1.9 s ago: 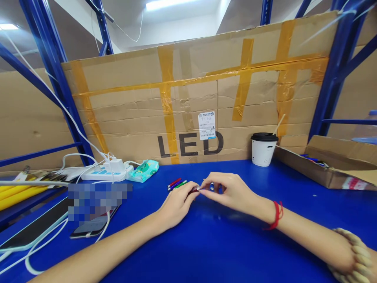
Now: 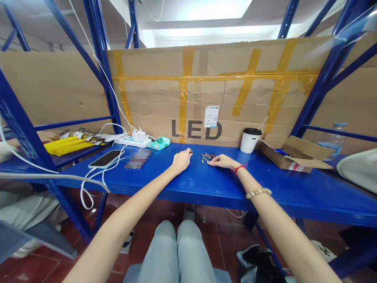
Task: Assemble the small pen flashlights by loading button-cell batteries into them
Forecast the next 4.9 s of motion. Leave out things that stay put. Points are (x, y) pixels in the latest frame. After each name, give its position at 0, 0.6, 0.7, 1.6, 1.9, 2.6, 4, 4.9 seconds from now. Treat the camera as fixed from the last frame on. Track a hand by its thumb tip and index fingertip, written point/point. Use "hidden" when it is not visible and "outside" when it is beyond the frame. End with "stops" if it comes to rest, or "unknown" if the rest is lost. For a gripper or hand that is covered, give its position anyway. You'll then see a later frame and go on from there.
red pen flashlight: (190, 152) (192, 157) stops
silver button-cell battery: (208, 162) (198, 157) (200, 156) (198, 158) (198, 159) hidden hidden hidden
left hand: (192, 153)/(192, 153) (195, 158)/(196, 160) (196, 159)/(197, 161) (199, 160)/(201, 161) (198, 161)/(200, 163) (197, 157)/(195, 161) (198, 159)/(196, 164) (195, 160)/(197, 160)
right hand: (206, 163)/(212, 166) (197, 156)/(199, 158) (199, 155)/(199, 157) (199, 158)/(200, 159) (198, 160)/(199, 160) (210, 159)/(210, 156) (208, 161)/(205, 160) (215, 157)/(210, 155)

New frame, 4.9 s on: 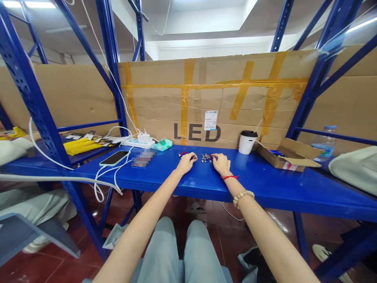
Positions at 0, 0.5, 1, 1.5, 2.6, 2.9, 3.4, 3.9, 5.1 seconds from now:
right hand: (214, 157)/(210, 156) (218, 157)/(219, 156) (212, 158)/(213, 159) (212, 162)/(210, 160) (211, 161)/(210, 160) (218, 159)/(217, 157) (215, 159)/(214, 158) (214, 158)/(217, 159) (203, 157)/(202, 156)

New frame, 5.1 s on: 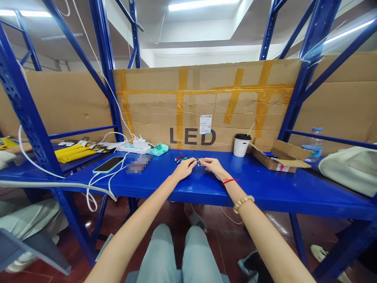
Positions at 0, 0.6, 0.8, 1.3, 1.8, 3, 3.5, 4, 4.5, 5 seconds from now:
left hand: (197, 162)/(199, 164) (198, 164)/(200, 165) (198, 164)/(200, 166) (197, 165)/(199, 164) (194, 162)/(198, 160) (194, 162)/(197, 162) (196, 165)/(197, 166) (196, 166)/(194, 167) (197, 164)/(198, 163) (192, 159)/(193, 158)
right hand: (199, 161)/(198, 160) (198, 162)/(199, 164) (198, 164)/(199, 165) (198, 164)/(199, 166) (198, 160)/(199, 162) (197, 163)/(198, 161) (198, 164)/(199, 164) (198, 165)/(199, 167) (198, 159)/(199, 164) (220, 154)/(219, 155)

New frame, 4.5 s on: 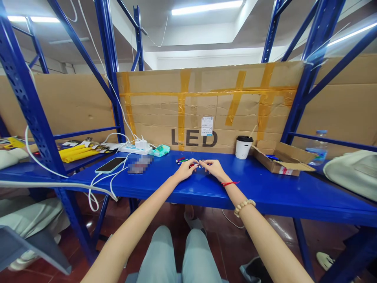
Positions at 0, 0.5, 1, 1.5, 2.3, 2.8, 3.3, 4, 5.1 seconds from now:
red pen flashlight: (193, 165) (190, 161) (192, 163) (192, 162) (191, 161) (189, 161) (187, 159) (189, 160) (190, 162)
small red flashlight cap: hidden hidden hidden (212, 164) (210, 165) (200, 163) (197, 165) stops
left hand: (198, 165)/(200, 164) (193, 161)/(194, 160) (196, 164)/(197, 162) (195, 162)/(197, 162) (195, 161)/(193, 165) (194, 160)/(191, 163) (190, 162)/(190, 160) (190, 162)/(190, 160) (191, 163)/(192, 163)
right hand: (199, 161)/(200, 166) (221, 156)/(221, 157) (210, 166)/(211, 161) (210, 165)/(212, 165) (208, 165)/(212, 166) (199, 164)/(199, 164) (196, 167)/(196, 167) (197, 167)/(196, 168) (194, 167)/(193, 165)

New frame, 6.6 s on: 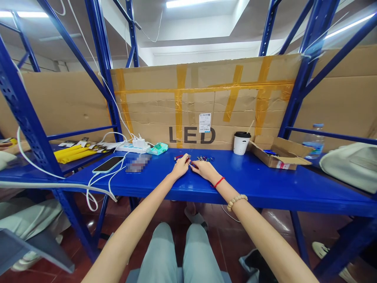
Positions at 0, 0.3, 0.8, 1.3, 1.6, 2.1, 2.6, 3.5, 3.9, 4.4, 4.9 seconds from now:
red pen flashlight: (188, 160) (189, 161) (190, 161) (200, 157) (201, 157) (200, 157) (199, 158) (197, 160) (220, 156) (220, 159) hidden
left hand: (189, 160)/(191, 161) (190, 161)/(191, 163) (191, 161)/(192, 163) (194, 159)/(194, 161) (193, 158)/(193, 159) (192, 158)/(193, 159) (192, 158)/(192, 159) (195, 161)/(194, 162) (186, 160)/(189, 159) (178, 163)/(183, 157) (183, 163)/(188, 161)
right hand: (191, 166)/(192, 167) (192, 167)/(193, 169) (193, 165)/(194, 167) (197, 156)/(196, 157) (198, 155)/(197, 156) (197, 157)/(195, 156) (197, 157)/(195, 158) (199, 156)/(196, 159) (221, 153)/(221, 153) (217, 157)/(219, 157) (211, 158)/(211, 158)

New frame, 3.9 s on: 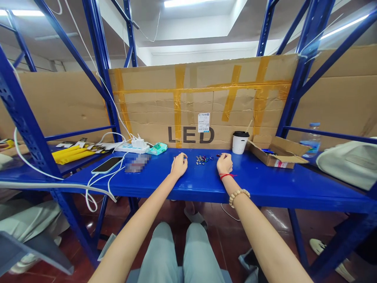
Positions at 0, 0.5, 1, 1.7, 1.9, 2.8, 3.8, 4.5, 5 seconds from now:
left hand: (186, 159)/(188, 159) (178, 162)/(183, 157) (183, 163)/(188, 160) (186, 165)/(190, 163) (192, 167)/(195, 164) (188, 160)/(190, 159) (193, 162)/(191, 163) stops
right hand: (220, 152)/(221, 152) (217, 157)/(219, 157) (211, 157)/(211, 157) (204, 156)/(205, 157) (203, 157)/(204, 158) (204, 163)/(201, 161) (200, 163)/(201, 164) stops

